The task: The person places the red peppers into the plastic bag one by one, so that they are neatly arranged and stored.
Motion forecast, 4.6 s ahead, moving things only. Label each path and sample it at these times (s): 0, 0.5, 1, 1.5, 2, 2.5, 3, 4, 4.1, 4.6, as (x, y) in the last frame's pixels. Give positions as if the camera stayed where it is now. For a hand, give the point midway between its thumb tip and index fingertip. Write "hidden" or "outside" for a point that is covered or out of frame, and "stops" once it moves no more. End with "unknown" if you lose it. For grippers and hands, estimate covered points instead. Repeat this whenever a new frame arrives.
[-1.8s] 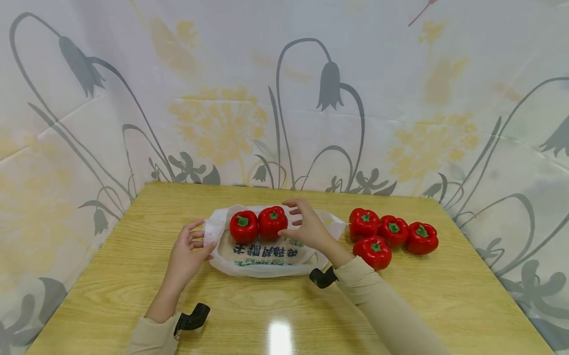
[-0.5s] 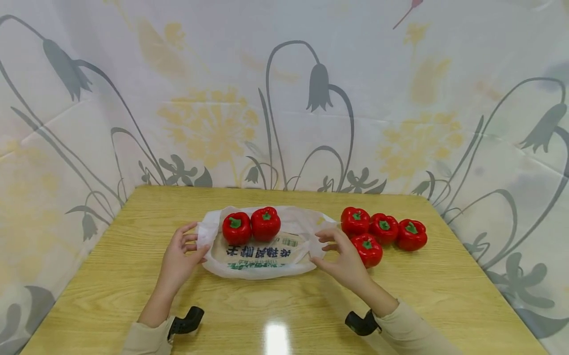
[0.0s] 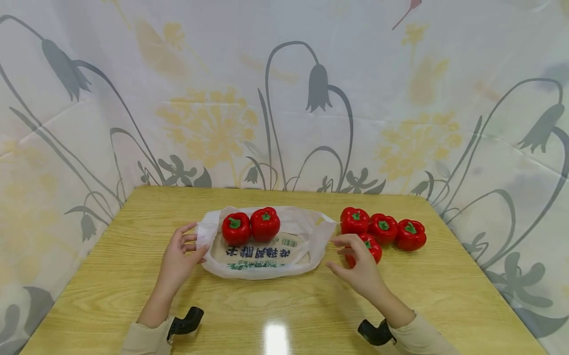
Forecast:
red bell pepper: (367, 249) (367, 249) (367, 249) (367, 249) (363, 252) (362, 252) (363, 252) (363, 242) (363, 241) (358, 237)
right hand: (331, 252) (349, 251) (362, 249) (366, 247) (365, 248) (365, 248) (366, 247) (368, 237) (368, 236) (364, 232)

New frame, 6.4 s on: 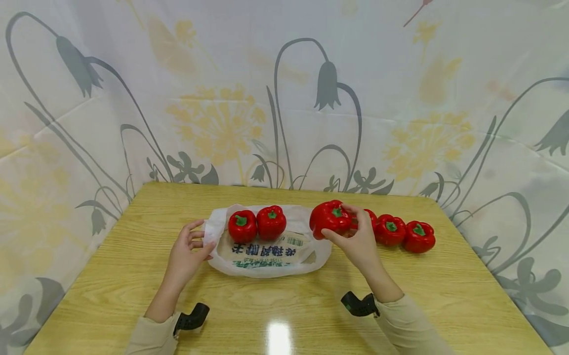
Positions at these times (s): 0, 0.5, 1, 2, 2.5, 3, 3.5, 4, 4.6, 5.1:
red bell pepper: (331, 220) (320, 216) (312, 212) (303, 207) (300, 216) (299, 220) stops
right hand: (335, 217) (324, 213) (316, 208) (305, 201) (302, 210) (302, 217) (306, 217) (315, 220) (323, 229) (335, 234)

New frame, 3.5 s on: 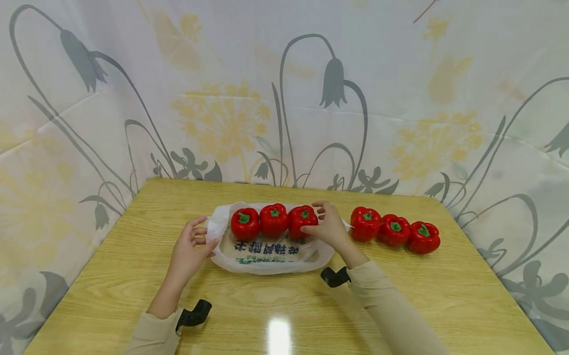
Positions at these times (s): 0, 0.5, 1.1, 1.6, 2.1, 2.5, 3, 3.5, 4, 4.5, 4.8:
right hand: (310, 215) (318, 219) (326, 228) (339, 234) (349, 241) (360, 245) (375, 246) (385, 247) (397, 247) (409, 247) (418, 246)

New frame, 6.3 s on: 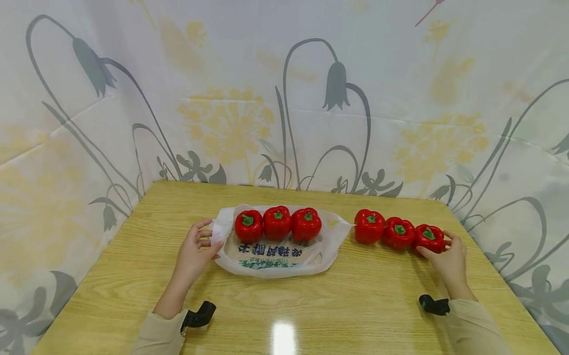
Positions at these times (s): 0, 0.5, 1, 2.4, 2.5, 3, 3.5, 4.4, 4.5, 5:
red bell pepper: (429, 240) (430, 240) (430, 247) (416, 265) (414, 265) (401, 264) (384, 255) (358, 241) (355, 241) (342, 240)
right hand: (433, 238) (432, 236) (435, 243) (422, 260) (419, 260) (407, 260) (391, 251) (365, 239) (361, 238) (348, 237)

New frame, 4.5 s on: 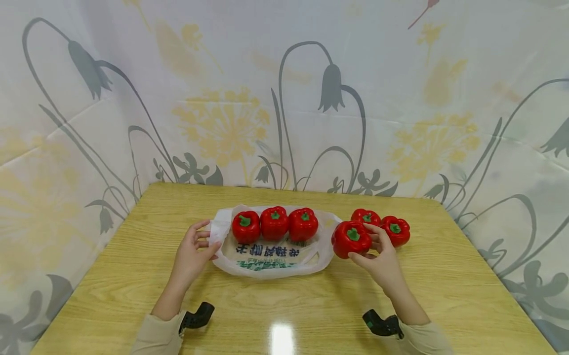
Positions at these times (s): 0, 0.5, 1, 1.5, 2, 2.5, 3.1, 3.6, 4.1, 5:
red bell pepper: (351, 240) (338, 239) (322, 237) (305, 238) (287, 241) (270, 246) (250, 250) (241, 250) stops
right hand: (358, 237) (344, 236) (328, 235) (312, 234) (293, 238) (275, 242) (254, 246) (251, 250) (260, 250) (291, 245)

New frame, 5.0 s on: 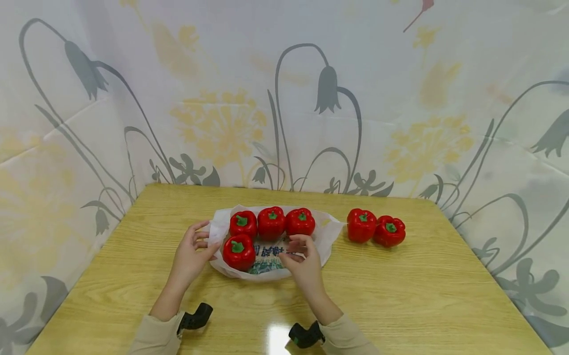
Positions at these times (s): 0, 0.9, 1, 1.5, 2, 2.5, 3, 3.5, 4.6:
right hand: (288, 245) (319, 246) (323, 246) (341, 248) (357, 249) (376, 250) (392, 249) (397, 239) (394, 227)

